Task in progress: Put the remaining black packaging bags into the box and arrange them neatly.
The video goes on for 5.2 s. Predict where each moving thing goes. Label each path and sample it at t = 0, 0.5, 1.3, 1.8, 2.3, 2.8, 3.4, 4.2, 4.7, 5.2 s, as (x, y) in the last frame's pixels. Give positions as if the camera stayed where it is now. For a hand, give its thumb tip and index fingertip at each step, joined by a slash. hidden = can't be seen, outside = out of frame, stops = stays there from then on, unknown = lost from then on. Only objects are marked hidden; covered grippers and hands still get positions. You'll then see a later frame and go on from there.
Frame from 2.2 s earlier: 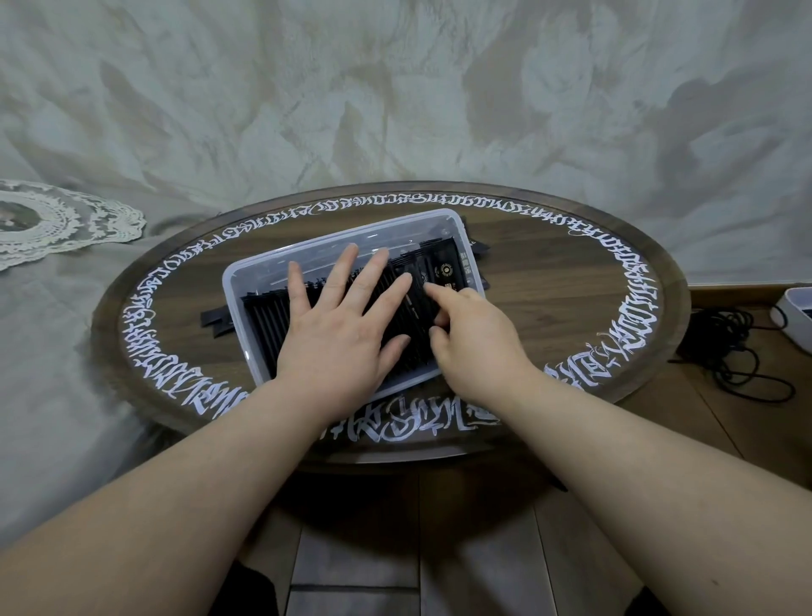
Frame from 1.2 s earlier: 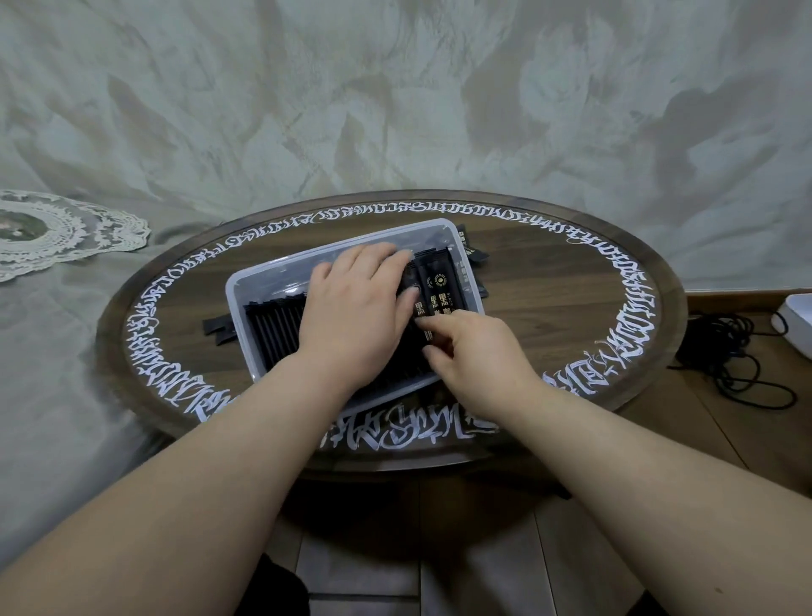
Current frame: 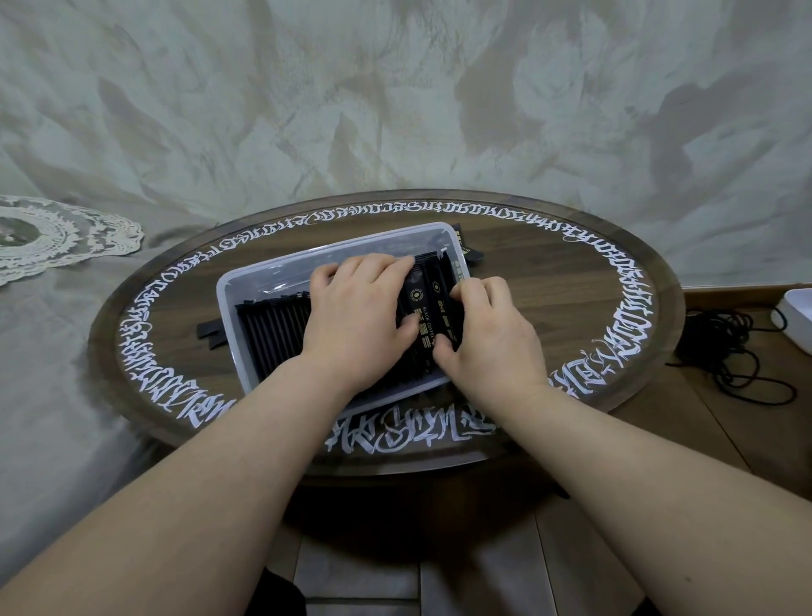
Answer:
clear plastic box: (351, 323) (354, 318) (352, 317) (344, 325) (338, 329) (335, 339) (336, 340) (345, 330) (337, 332) (337, 332)
row of black packaging bags: (353, 328) (356, 326) (355, 326) (347, 334) (340, 338) stops
left hand: (415, 308)/(407, 251) (402, 295)/(413, 262) (395, 285)/(403, 266) (403, 283)/(389, 264) (407, 291)/(386, 249) (431, 295)/(401, 250) (413, 291)/(419, 256) (415, 289)/(411, 259) (402, 301)/(423, 248) (396, 303)/(406, 273)
right hand: (437, 333)/(452, 297) (436, 334)/(451, 299) (430, 336)/(451, 317) (418, 335)/(439, 322) (418, 340)/(428, 323) (428, 350)/(429, 316) (447, 345)/(448, 322) (421, 350)/(437, 328) stops

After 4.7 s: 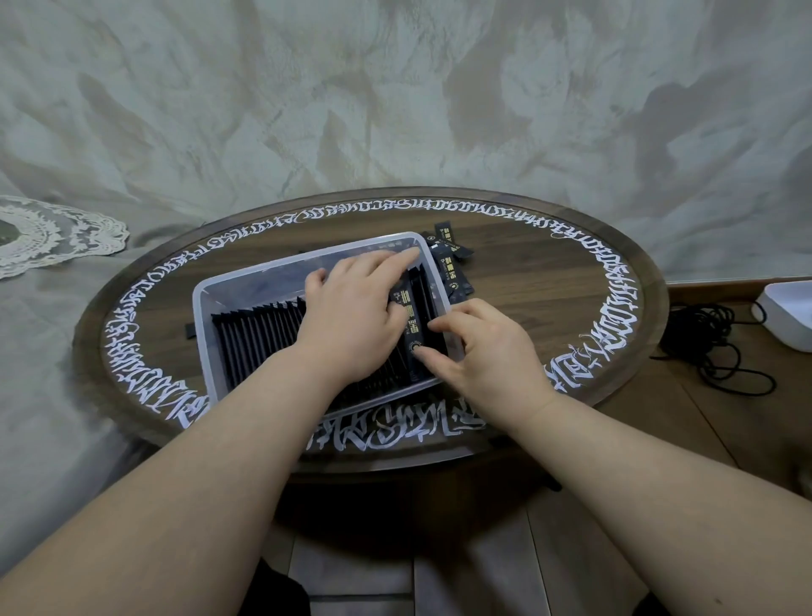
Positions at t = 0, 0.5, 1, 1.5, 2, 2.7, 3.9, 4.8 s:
clear plastic box: (327, 330) (328, 330) (326, 330) (329, 330) (329, 330) (343, 320) (337, 321) (336, 324)
row of black packaging bags: (330, 339) (330, 339) (329, 339) (330, 339) (330, 339) (344, 329) stops
left hand: (393, 298)/(412, 245) (386, 300)/(396, 270) (423, 296)/(393, 255) (416, 305)/(387, 262) (398, 305)/(391, 258) (412, 306)/(389, 254) (398, 284)/(388, 245) (385, 285)/(365, 244)
right hand: (414, 348)/(428, 322) (414, 352)/(432, 326) (419, 348)/(434, 344) (425, 338)/(438, 345) (412, 341)/(428, 320) (421, 343)/(442, 331) (448, 328)/(444, 312) (401, 334)/(404, 300)

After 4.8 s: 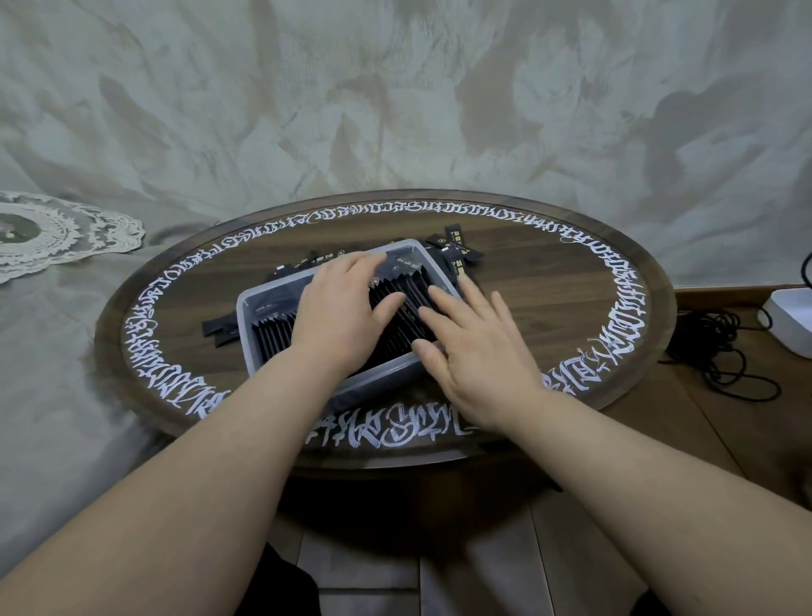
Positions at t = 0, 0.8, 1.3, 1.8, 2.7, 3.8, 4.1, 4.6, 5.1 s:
clear plastic box: (353, 325) (423, 308) (438, 329) (440, 311) (447, 310) (441, 305) stops
row of black packaging bags: (355, 328) (426, 314) (443, 334) (445, 320) (455, 324) (446, 319) stops
left hand: (400, 287)/(380, 247) (355, 284)/(350, 292) (386, 278)/(383, 289) (379, 272)/(401, 252) (381, 267)/(396, 241) (378, 268)/(398, 250) (379, 269)/(399, 260) (386, 267)/(403, 266) (384, 270)/(400, 272)
right hand: (417, 335)/(418, 302) (411, 304)/(439, 253) (401, 312)/(430, 265) (397, 296)/(433, 245) (415, 263)/(438, 248) (393, 290)/(433, 233) (394, 307)/(431, 252) (392, 314)/(427, 261) (395, 307)/(424, 257)

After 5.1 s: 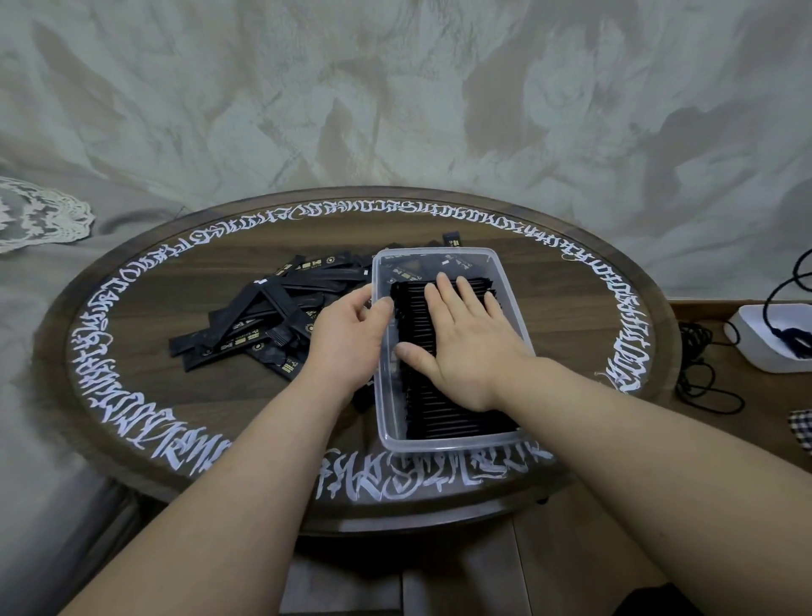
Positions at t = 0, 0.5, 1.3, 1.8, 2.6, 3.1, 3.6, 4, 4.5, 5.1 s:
left hand: (389, 297)/(407, 299) (395, 293)/(412, 292) (443, 310)/(437, 270) (438, 305)/(428, 270) (440, 329)/(429, 269) (429, 332)/(428, 267) (432, 327)/(427, 266) (429, 321)/(430, 267) (441, 320)/(435, 264) (452, 325)/(447, 294)
right hand: (401, 340)/(430, 279) (424, 294)/(429, 262) (453, 317)/(455, 299) (457, 327)/(456, 309) (457, 325)/(460, 305) (462, 324)/(468, 302) (463, 320)/(463, 298) (465, 324)/(473, 307) (469, 320)/(472, 289) (472, 313)/(477, 293)

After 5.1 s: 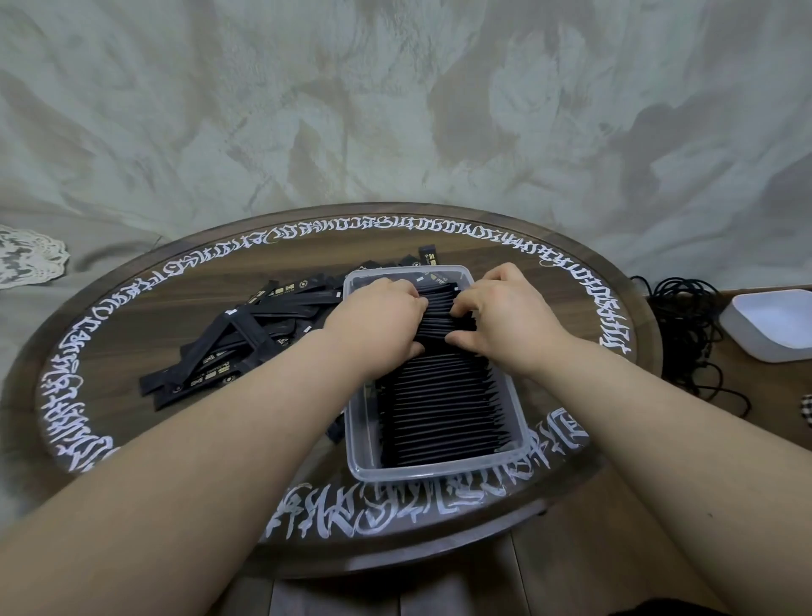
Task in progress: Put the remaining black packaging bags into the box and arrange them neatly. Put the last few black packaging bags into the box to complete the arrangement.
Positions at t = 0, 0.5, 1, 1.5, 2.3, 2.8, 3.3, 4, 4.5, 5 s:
clear plastic box: (428, 368) (428, 368) (428, 368) (428, 368) (428, 371) (488, 368) (544, 348) (533, 326) stops
row of black packaging bags: (434, 373) (433, 374) (437, 375) (438, 373) (437, 388) (500, 380) (554, 349) (527, 326) stops
left hand: (424, 345)/(418, 313) (424, 335)/(406, 310) (438, 339)/(414, 291) (428, 334)/(418, 286) (385, 360)/(351, 298) (434, 361)/(419, 319) (483, 328)/(472, 292) (358, 364)/(361, 311) (376, 338)/(361, 297) (318, 346)/(301, 305)
right hand: (442, 332)/(448, 310) (451, 330)/(449, 287) (459, 332)/(458, 292) (467, 320)/(462, 299) (457, 372)/(473, 314) (483, 380)/(514, 317) (504, 355)/(530, 296) (358, 365)/(379, 313) (396, 333)/(428, 298) (332, 322)/(359, 287)

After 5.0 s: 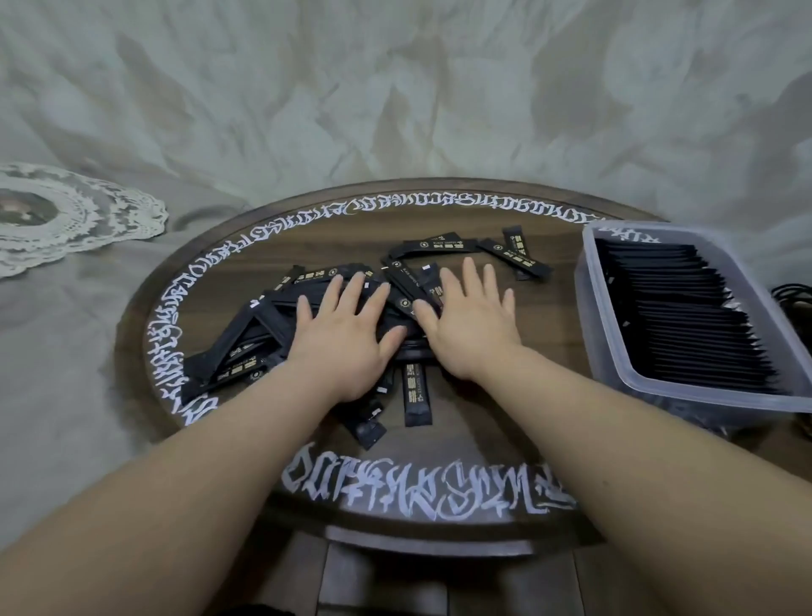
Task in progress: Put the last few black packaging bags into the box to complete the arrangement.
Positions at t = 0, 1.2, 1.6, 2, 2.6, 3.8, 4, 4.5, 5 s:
clear plastic box: (685, 318) (685, 318) (685, 318) (685, 318) (685, 318) (723, 322) (663, 339) (546, 356) (546, 356)
row of black packaging bags: (679, 316) (679, 316) (679, 316) (679, 316) (679, 316) (722, 339) (668, 352) (551, 376) (551, 376)
black packaging bag with gold print: (431, 248) (357, 267) (346, 248) (340, 248) (404, 262) hidden hidden hidden hidden
small bunch of black packaging bags: (510, 257) (437, 297) (417, 307) (429, 281) (411, 270) (692, 273) (669, 268) (546, 273) (540, 279)
left hand: (402, 322)/(385, 278) (348, 274)/(355, 245) (343, 267)/(344, 251) (341, 278)/(360, 261) (405, 306)/(420, 261) (621, 314)/(576, 287) (550, 321)/(521, 288) (515, 263)/(491, 258) (554, 269)/(523, 241)
right hand: (418, 298)/(444, 265) (441, 299)/(439, 287) (418, 334)/(441, 305) (433, 305)/(427, 283) (383, 267)/(387, 268) (654, 312)/(649, 303) (626, 314)/(623, 307) (507, 323)/(503, 314) (520, 340)/(542, 337)

